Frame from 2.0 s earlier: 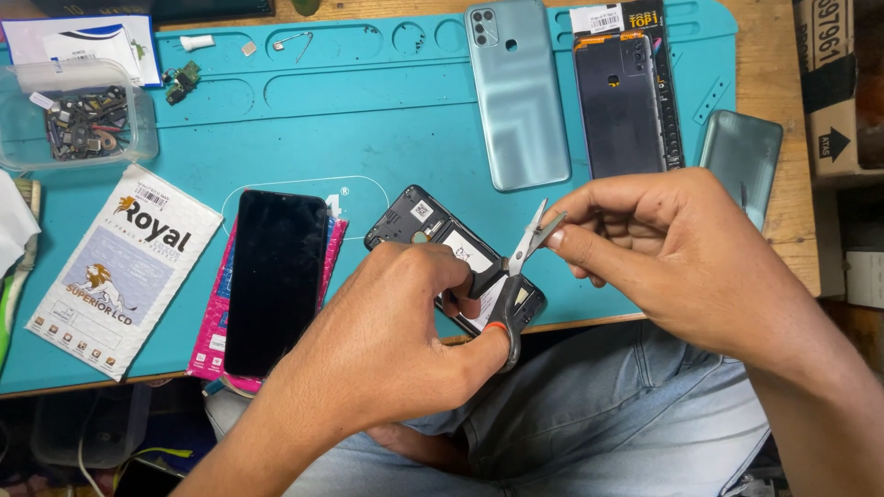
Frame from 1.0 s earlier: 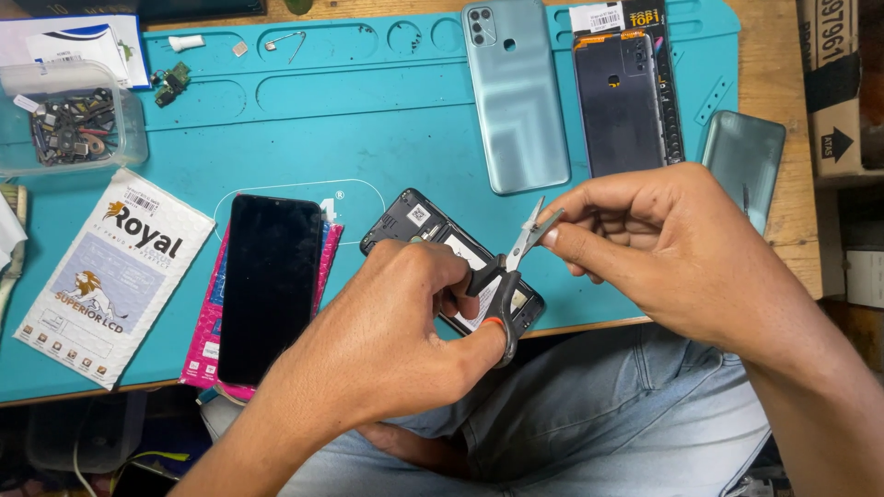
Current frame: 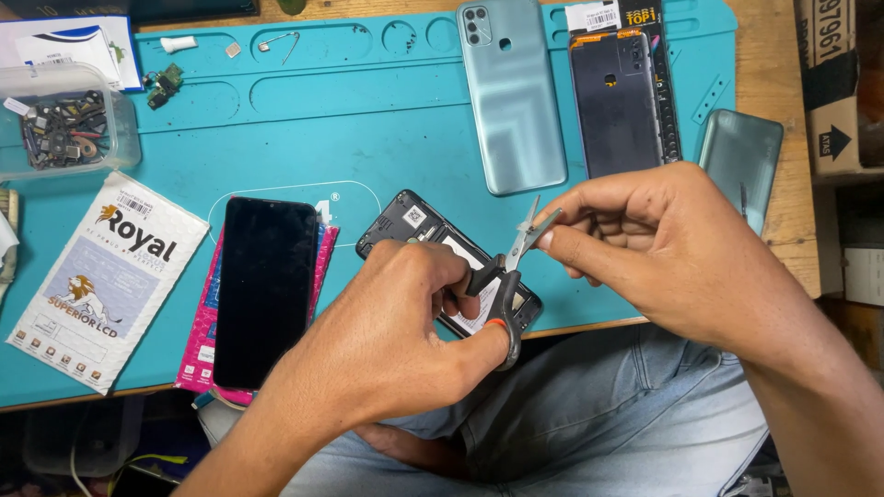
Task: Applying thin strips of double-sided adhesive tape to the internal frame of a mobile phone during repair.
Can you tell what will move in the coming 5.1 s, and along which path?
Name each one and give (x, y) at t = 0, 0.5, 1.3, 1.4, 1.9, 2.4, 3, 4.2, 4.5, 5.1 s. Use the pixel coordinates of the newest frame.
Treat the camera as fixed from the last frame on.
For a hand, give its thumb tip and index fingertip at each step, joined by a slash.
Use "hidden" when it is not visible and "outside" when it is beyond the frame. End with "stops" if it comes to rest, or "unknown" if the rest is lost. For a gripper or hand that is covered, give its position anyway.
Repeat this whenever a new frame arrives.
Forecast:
scissors with black and orange handles: (510, 265) (508, 264) (506, 268) (497, 270) (336, 281) (246, 304) (427, 298) (483, 225) (502, 240) (513, 267)
thin black adhesive tape strip: (555, 237) (553, 237) (591, 268) (599, 264) (574, 270) (570, 270) (568, 262) (585, 248) (582, 267) (585, 274)
left hand: (496, 327)/(457, 340) (493, 326)/(456, 341) (490, 328)/(453, 334) (475, 334)/(436, 342) (381, 326)/(393, 318) (289, 353)/(339, 337) (455, 336)/(420, 381) (521, 262)/(515, 298) (547, 286)/(543, 327) (563, 325)/(572, 338)
right hand: (547, 239)/(520, 246) (542, 239)/(519, 247) (552, 224)/(538, 239) (554, 210)/(546, 219) (573, 208)/(566, 203) (567, 215)/(564, 224) (564, 218)/(586, 221) (587, 201)/(598, 179) (601, 210)/(588, 205) (629, 220)/(615, 215)

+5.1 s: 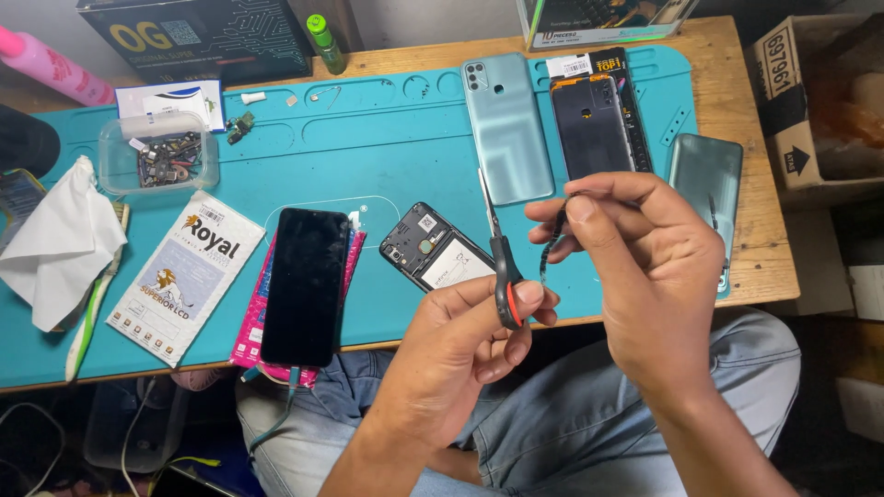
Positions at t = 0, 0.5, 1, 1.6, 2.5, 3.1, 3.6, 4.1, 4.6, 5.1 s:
scissors with black and orange handles: (499, 246) (499, 242) (506, 274) (524, 274) (526, 276) (522, 280) (519, 281) (522, 280) (524, 284) (391, 163)
thin black adhesive tape strip: (551, 244) (542, 222) (562, 196) (546, 184) (546, 189) (538, 195) (535, 197) (537, 196) (554, 190) (566, 189)
left hand: (537, 286)/(549, 304) (502, 283)/(493, 311) (513, 326)/(511, 334) (514, 325)/(490, 333) (517, 326)/(497, 331) (513, 332)/(494, 338) (509, 332)/(488, 342) (511, 329)/(495, 340) (510, 336)/(488, 340) (358, 196)/(334, 212)
right hand: (579, 201)/(571, 199) (542, 258)/(538, 260) (548, 242)/(555, 241) (549, 235)/(543, 235) (551, 241)/(546, 241) (544, 246)/(543, 252) (541, 245)/(538, 256) (541, 243)/(538, 254) (555, 239)/(549, 240) (568, 233)/(563, 232)

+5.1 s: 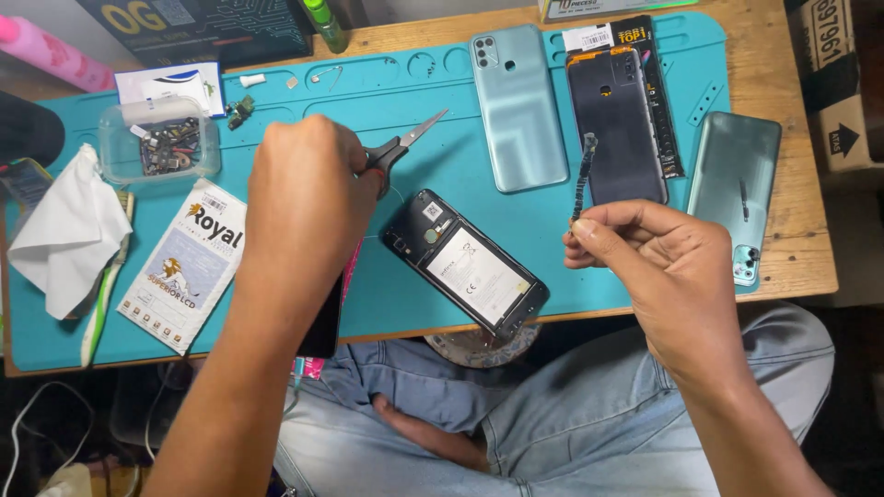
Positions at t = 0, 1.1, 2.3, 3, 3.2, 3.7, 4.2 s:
scissors with black and orange handles: (395, 149) (370, 127) stops
thin black adhesive tape strip: (581, 177) (572, 169) (558, 187) (606, 159) (612, 163) (605, 161) (601, 162)
left hand: (362, 184)/(336, 202) (541, 224)/(550, 233) (536, 234)/(544, 246) (430, 236)/(441, 244) (477, 238)/(480, 242) (502, 234)/(503, 253) (504, 232)/(503, 240)
right hand: (582, 224)/(577, 224) (566, 221)/(569, 214) (558, 239)/(552, 233) (587, 203)/(586, 206) (590, 203)/(589, 206) (587, 202)/(584, 207) (583, 208)/(582, 211)

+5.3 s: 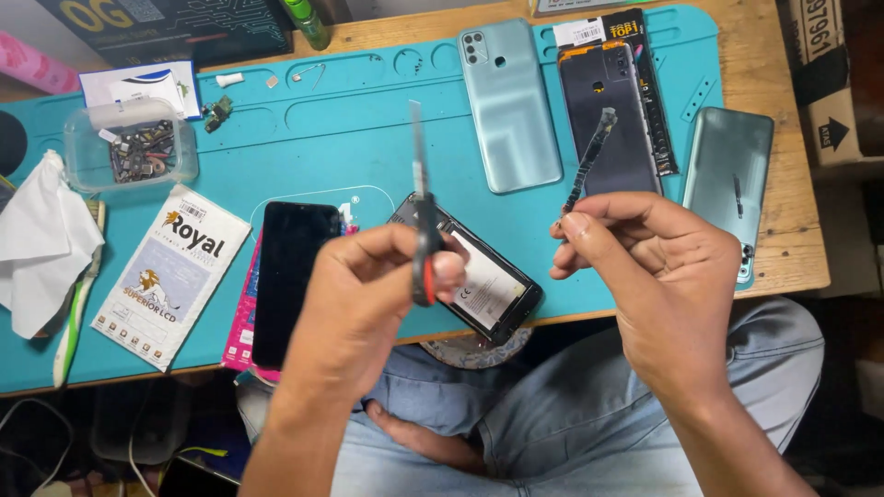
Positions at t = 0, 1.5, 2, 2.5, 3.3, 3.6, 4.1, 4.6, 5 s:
scissors with black and orange handles: (424, 211) (534, 267) (532, 272) (534, 263) (526, 255) (525, 256) (523, 258) (522, 261) (486, 195)
thin black adhesive tape strip: (587, 162) (572, 175) (562, 181) (566, 177) (553, 174) (551, 175) (554, 177) (553, 179) (626, 157)
left hand: (458, 263)/(442, 273) (516, 322)/(485, 312) (516, 328)/(484, 322) (519, 320)/(482, 316) (514, 310)/(468, 313) (513, 310)/(465, 315) (509, 311)/(476, 314) (510, 312)/(462, 318) (526, 229)/(545, 243)
right hand: (573, 216)/(572, 215) (571, 235)/(566, 241) (562, 240)/(562, 243) (568, 234)/(565, 238) (552, 226)/(551, 231) (550, 227)/(548, 231) (548, 227)/(548, 236) (550, 229)/(550, 237) (561, 212)/(569, 214)

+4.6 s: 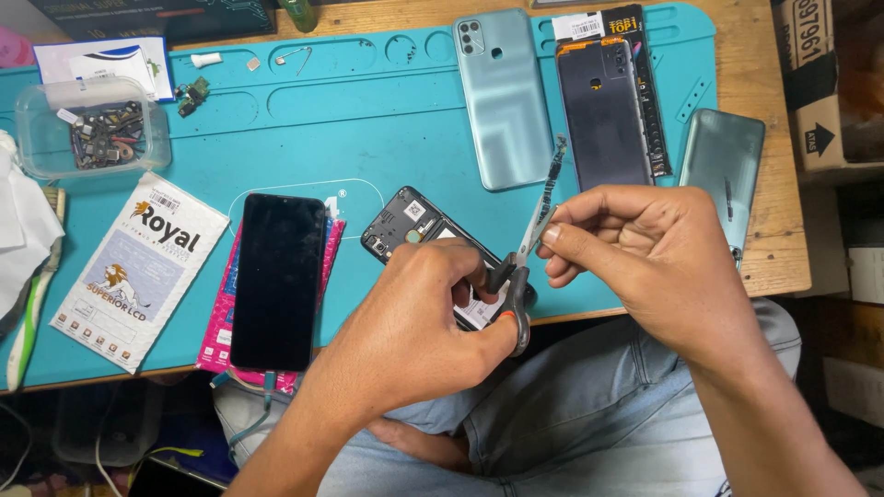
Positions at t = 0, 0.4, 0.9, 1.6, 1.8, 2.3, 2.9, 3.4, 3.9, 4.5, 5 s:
scissors with black and orange handles: (518, 264) (486, 206) (520, 205) (523, 234) (547, 253) (562, 256) (568, 255) (565, 250) (562, 248) (559, 255) (558, 255)
thin black adhesive tape strip: (551, 179) (629, 160) (586, 255) (603, 212) (613, 213) (624, 221) (635, 232) stops
left hand: (505, 316)/(456, 322) (525, 231)/(543, 245) (509, 242)/(521, 264) (529, 275)/(511, 292) (551, 306)/(519, 320) (572, 311)/(528, 327) (553, 310)/(516, 321) (553, 308)/(512, 321) (554, 305)/(522, 314) (552, 318)/(518, 319) (546, 316)/(507, 324)
right hand: (547, 231)/(547, 239) (559, 214)/(569, 217) (601, 217)/(537, 222) (572, 203)/(568, 214) (577, 198)/(575, 215) (592, 202)/(587, 212) (586, 215)/(581, 220) (581, 211)/(576, 218) (581, 217)/(574, 223) (575, 221)/(571, 234) (575, 222)/(573, 232)

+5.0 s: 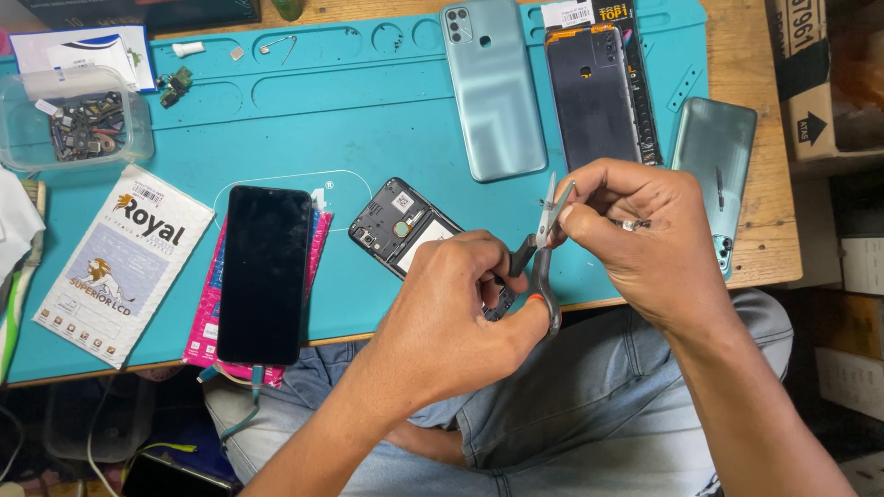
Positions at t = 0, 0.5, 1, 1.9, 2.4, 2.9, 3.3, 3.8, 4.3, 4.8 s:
scissors with black and orange handles: (540, 242) (540, 243) (541, 243) (453, 240) (318, 94) stops
thin black adhesive tape strip: (617, 222) (618, 223) (619, 226) (576, 181) (549, 190) (553, 199) (551, 201) (549, 203) (546, 211) (546, 218)
left hand: (532, 305)/(494, 314) (533, 307)/(493, 317) (533, 309)/(503, 315) (435, 275)/(428, 284) (277, 132)/(252, 136) (542, 204)/(554, 214) (548, 201)/(556, 215) (546, 205)/(552, 216) (540, 211)/(545, 229) (543, 215)/(545, 229)
right hand: (563, 210)/(559, 220) (563, 211)/(557, 223) (563, 209)/(559, 223) (582, 180)/(574, 194) (559, 200)/(554, 186) (563, 201)/(562, 191) (563, 202)/(563, 195) (561, 202)/(558, 197) (555, 214)/(554, 208) (555, 221)/(557, 214)

